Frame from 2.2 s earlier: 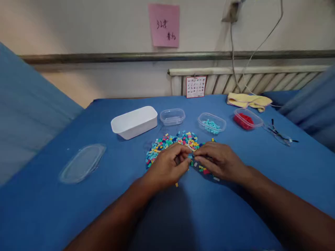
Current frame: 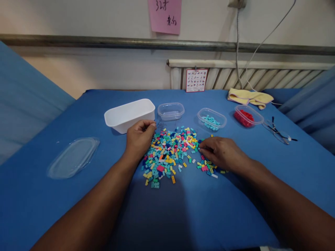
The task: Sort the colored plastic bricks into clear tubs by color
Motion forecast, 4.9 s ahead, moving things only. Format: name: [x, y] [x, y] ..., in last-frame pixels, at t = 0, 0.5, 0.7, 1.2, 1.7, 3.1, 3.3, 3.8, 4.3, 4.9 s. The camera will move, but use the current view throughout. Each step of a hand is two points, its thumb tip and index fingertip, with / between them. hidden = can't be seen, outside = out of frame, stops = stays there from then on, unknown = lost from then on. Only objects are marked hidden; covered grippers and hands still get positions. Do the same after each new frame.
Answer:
left hand: [156, 125]/[156, 125] [157, 126]/[157, 126] [157, 125]/[158, 125] [157, 126]/[158, 126] [157, 125]/[159, 124] [193, 152]/[199, 147] [195, 154]/[201, 148] [193, 152]/[200, 147] [193, 153]/[199, 148] [196, 158]/[198, 154]

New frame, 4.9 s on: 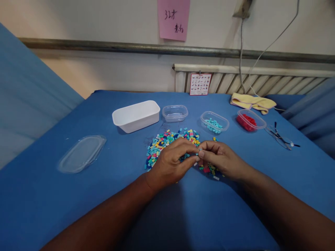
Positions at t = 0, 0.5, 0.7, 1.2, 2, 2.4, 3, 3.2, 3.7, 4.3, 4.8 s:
left hand: [199, 159]/[201, 155] [162, 125]/[164, 126] stops
right hand: [197, 152]/[199, 159] [221, 120]/[221, 120] [224, 123]/[221, 123] [199, 144]/[195, 141] [204, 145]/[201, 145] [205, 147]/[201, 143] [202, 147]/[197, 147] [200, 147]/[198, 149] [198, 139]/[197, 141] [201, 144]/[196, 144] [218, 128]/[215, 127]

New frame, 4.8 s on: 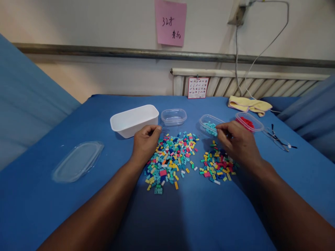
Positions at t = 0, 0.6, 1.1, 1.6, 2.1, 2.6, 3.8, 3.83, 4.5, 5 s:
left hand: [161, 128]/[162, 131] [160, 128]/[161, 130] [160, 128]/[161, 131] [185, 159]/[186, 155] [178, 153]/[179, 155] [175, 150]/[180, 148] [193, 154]/[190, 152] [192, 153]/[190, 152] [183, 155]/[185, 154] [184, 157]/[188, 147]
right hand: [218, 131]/[214, 131] [200, 140]/[193, 134] [200, 148]/[188, 143] [200, 153]/[197, 155] [201, 153]/[199, 154] [199, 154]/[196, 154] [195, 157]/[190, 152] [195, 156]/[191, 151] [201, 153]/[197, 150] [202, 148]/[196, 144]

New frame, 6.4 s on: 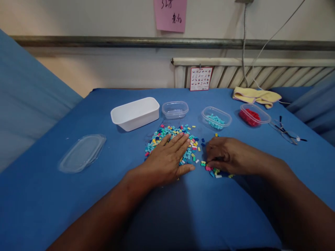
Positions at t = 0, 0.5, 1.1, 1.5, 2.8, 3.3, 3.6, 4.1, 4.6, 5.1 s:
left hand: [195, 171]/[193, 144] [192, 162]/[191, 137] [142, 110]/[156, 122] [148, 112]/[157, 124] [152, 114]/[159, 124] [155, 116]/[160, 125] [156, 117]/[160, 126] stops
right hand: [206, 166]/[212, 170] [195, 163]/[194, 166] [196, 168]/[202, 169] [191, 158]/[185, 154] [193, 163]/[181, 160] [191, 163]/[184, 161] [190, 165]/[184, 165] [193, 159]/[186, 158] [190, 163]/[185, 163] [190, 162]/[186, 162]

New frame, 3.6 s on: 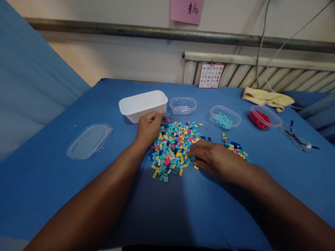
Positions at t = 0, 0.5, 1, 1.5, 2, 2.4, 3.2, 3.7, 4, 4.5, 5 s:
small turquoise brick: hidden hidden hidden hidden [197, 146] [224, 119] hidden hidden hidden hidden hidden
right hand: [195, 162]/[188, 161] [198, 156]/[191, 154] [195, 160]/[190, 160] [195, 159]/[190, 158] [198, 151]/[194, 147] [220, 125]/[222, 119] [202, 161]/[196, 163] [203, 163]/[202, 162] [201, 158]/[200, 161] [193, 161]/[191, 166] [194, 159]/[193, 164]

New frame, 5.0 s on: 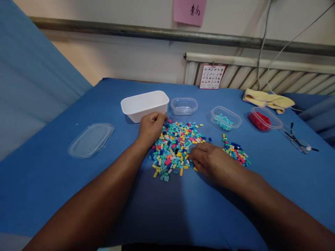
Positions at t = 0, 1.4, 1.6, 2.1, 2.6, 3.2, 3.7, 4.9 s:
right hand: [195, 159]/[193, 164] [207, 139]/[201, 137] [204, 146]/[201, 146] [205, 148]/[201, 147] [203, 149]/[200, 149] [203, 146]/[202, 147] [200, 138]/[195, 134] [245, 118]/[241, 115]

